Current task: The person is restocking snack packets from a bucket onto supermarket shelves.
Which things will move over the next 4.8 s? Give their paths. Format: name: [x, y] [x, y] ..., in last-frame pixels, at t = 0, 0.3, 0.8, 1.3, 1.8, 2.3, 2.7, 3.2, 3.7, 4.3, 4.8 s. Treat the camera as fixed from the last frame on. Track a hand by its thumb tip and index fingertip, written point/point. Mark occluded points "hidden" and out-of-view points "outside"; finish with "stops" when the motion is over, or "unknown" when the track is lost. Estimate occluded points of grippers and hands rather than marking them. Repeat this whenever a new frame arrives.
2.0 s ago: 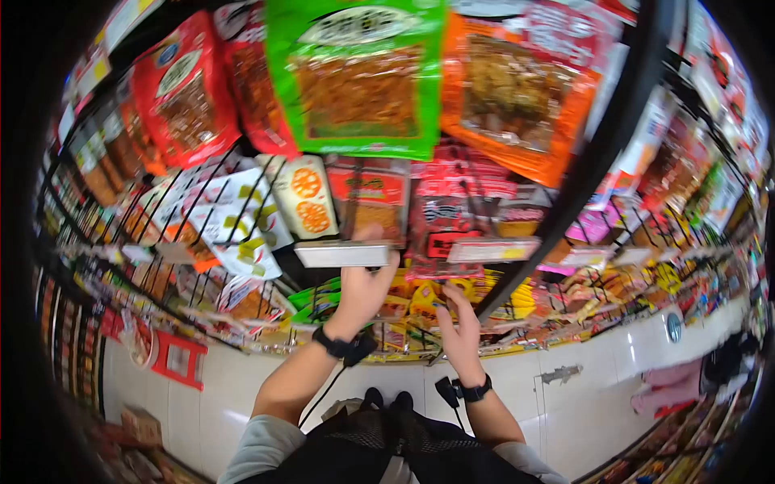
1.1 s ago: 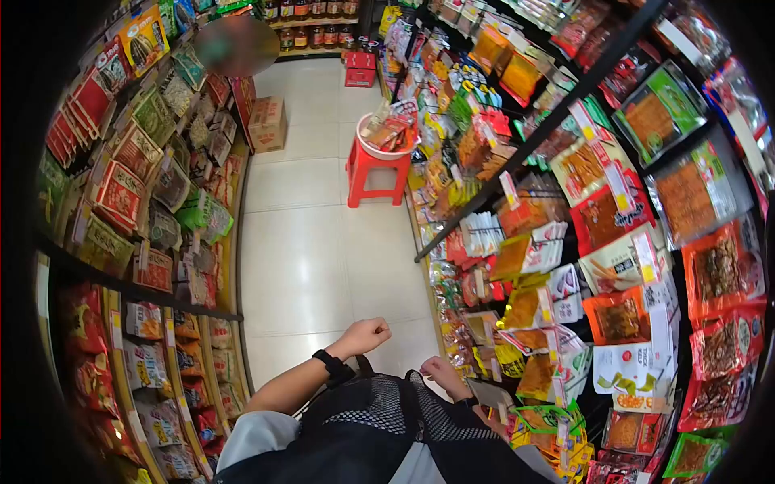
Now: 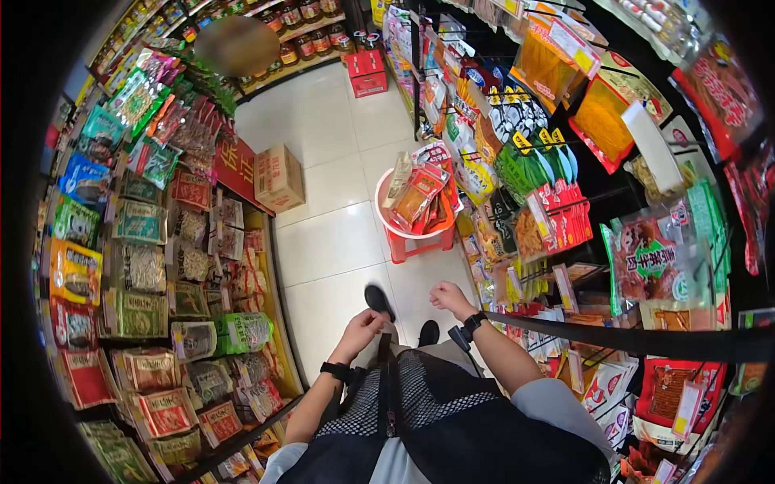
clear snack packet with red label and orange strips: [415, 197] [415, 197] [417, 198] [432, 210] [417, 452] outside outside outside outside outside outside
left hand: [382, 319]/[383, 322] [377, 271]/[378, 275] [336, 223]/[337, 227] [374, 226]/[374, 227] [383, 434]/[399, 437] outside outside outside unknown
right hand: [431, 290]/[431, 295] [418, 243]/[417, 247] [414, 207]/[415, 207] [435, 237]/[439, 235] [401, 466]/[413, 451] outside outside outside outside outside outside

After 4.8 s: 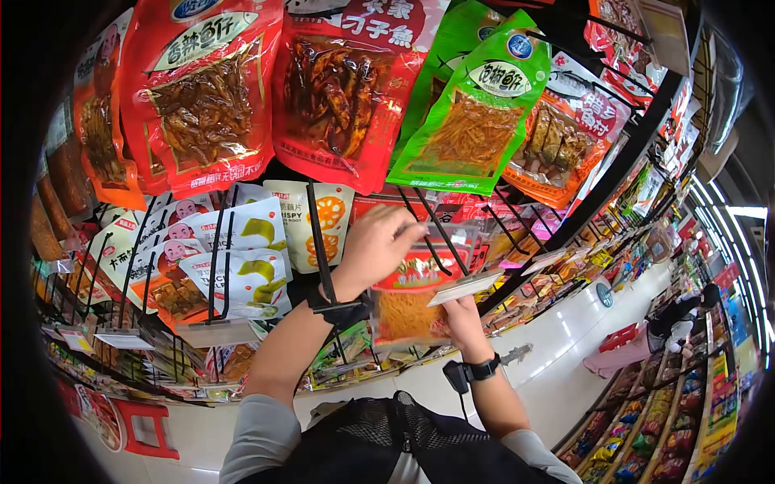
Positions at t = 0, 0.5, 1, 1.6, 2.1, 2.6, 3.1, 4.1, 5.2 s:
clear snack packet with red label and orange strips: [414, 290] [396, 241] [389, 260] stops
left hand: [421, 228]/[411, 227] [367, 256]/[373, 229] [304, 478]/[303, 477] outside unknown
right hand: [442, 287]/[433, 284] [425, 287]/[425, 273] [358, 429]/[357, 433] [247, 473]/[252, 474] [172, 473]/[176, 474] [118, 439]/[120, 441] [108, 426]/[111, 425] unknown

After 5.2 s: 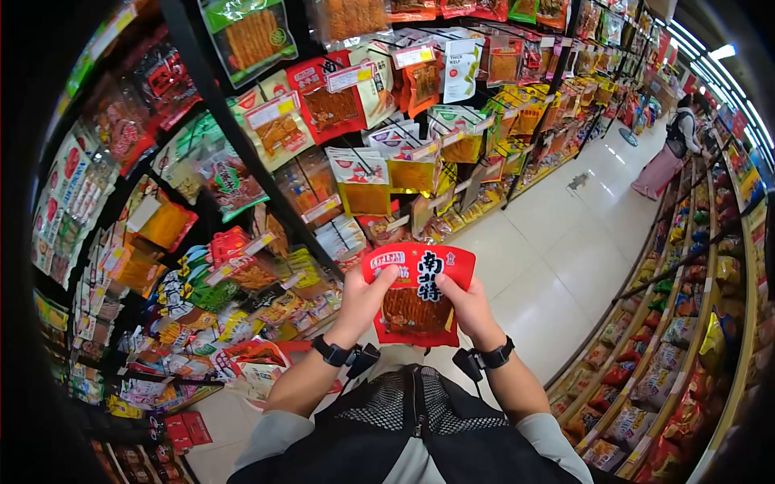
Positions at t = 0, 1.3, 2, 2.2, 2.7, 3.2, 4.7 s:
red snack packet with large black characters: [417, 293] [363, 122] [354, 113] [350, 107] [328, 96] stops
left hand: [395, 267]/[400, 258] [352, 91]/[341, 91] [336, 89]/[330, 90] [327, 84]/[324, 87] [311, 104]/[304, 104] [328, 266]/[334, 270] [301, 456]/[309, 459]
right hand: [440, 275]/[433, 268] [371, 94]/[369, 100] [365, 81]/[357, 91] [360, 75]/[351, 84] [355, 104]/[353, 102] [366, 209]/[368, 214] [244, 397]/[252, 393]

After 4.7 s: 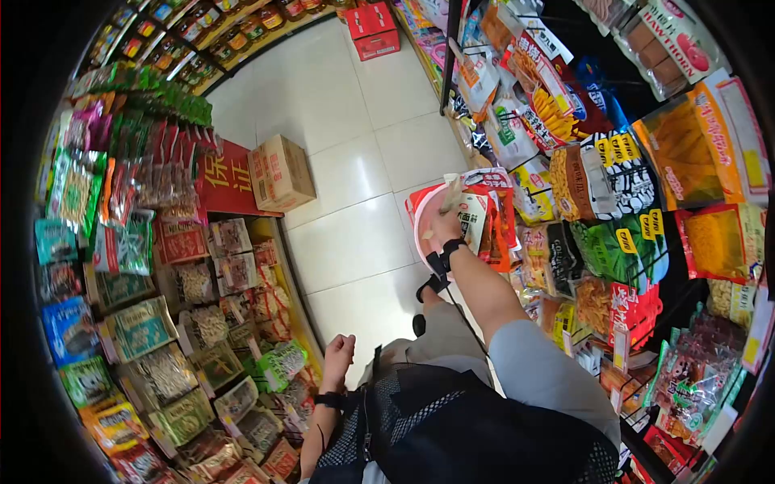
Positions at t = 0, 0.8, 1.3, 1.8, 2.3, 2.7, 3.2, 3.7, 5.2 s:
cream lotus root packet with orange slices: [449, 200] [503, 263] [462, 365] [446, 450] outside outside outside outside outside
left hand: [353, 336]/[351, 349] [407, 255]/[400, 259] [475, 338]/[473, 345] [471, 446]/[475, 445] outside outside outside outside outside
right hand: [437, 206]/[442, 214] [516, 274]/[512, 270] [483, 396]/[478, 379] [450, 479]/[453, 462] outside outside outside outside outside

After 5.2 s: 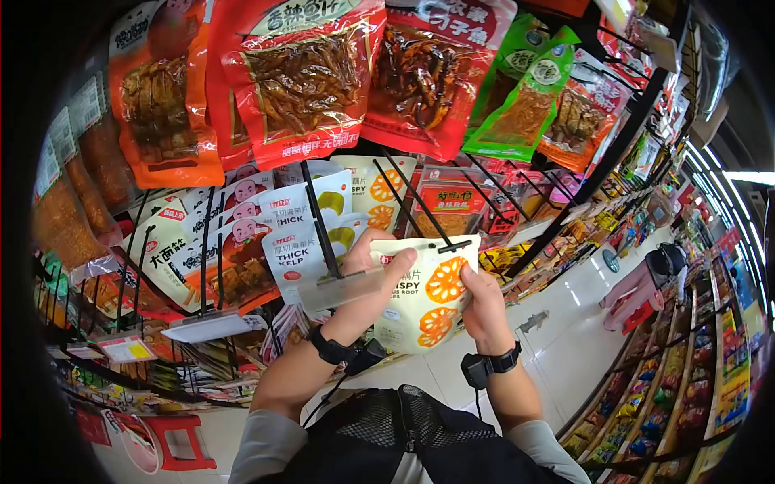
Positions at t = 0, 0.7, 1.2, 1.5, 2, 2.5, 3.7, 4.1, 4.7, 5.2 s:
cream lotus root packet with orange slices: [423, 293] [394, 232] [383, 247] stops
left hand: [411, 252]/[397, 245] [366, 223]/[346, 196] [360, 412]/[357, 405] [318, 477]/[321, 478] outside outside unknown
right hand: [466, 266]/[446, 263] [429, 237]/[428, 225] [435, 377]/[429, 379] [383, 433]/[382, 434] outside outside [159, 463]/[162, 464] [139, 450]/[141, 447] [145, 446]/[146, 441] [150, 445]/[154, 444]

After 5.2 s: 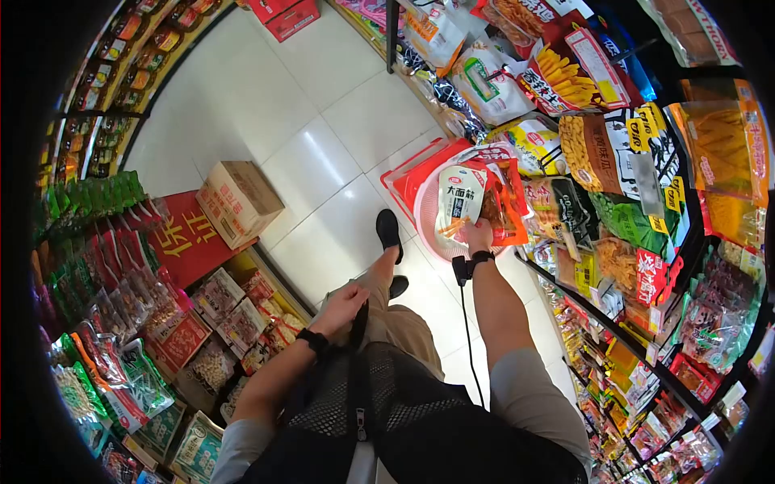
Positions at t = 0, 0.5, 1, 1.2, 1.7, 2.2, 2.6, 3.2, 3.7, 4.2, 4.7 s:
white Weilong spicy strip packet: [459, 203] [490, 216] [515, 365] [511, 406] [522, 451] [556, 451] [587, 446] [631, 445] [650, 440] [654, 436] [676, 411]
left hand: [365, 290]/[361, 302] [430, 257]/[420, 264] [487, 372]/[490, 366] [488, 425]/[492, 413] [513, 461]/[512, 453] [561, 456]/[563, 450] [596, 446]/[598, 442] [647, 447]/[649, 441] [668, 437]/[670, 436] [674, 434]/[676, 434] [689, 420]/[696, 414]
right hand: [468, 221]/[471, 223] [496, 245]/[495, 243] [521, 390]/[525, 371] [509, 422]/[513, 406] [510, 462]/[520, 451] [546, 458]/[553, 450] [582, 451]/[584, 443] [623, 447]/[623, 440] [647, 449]/[649, 442] [651, 448]/[654, 441] [661, 416]/[664, 413]

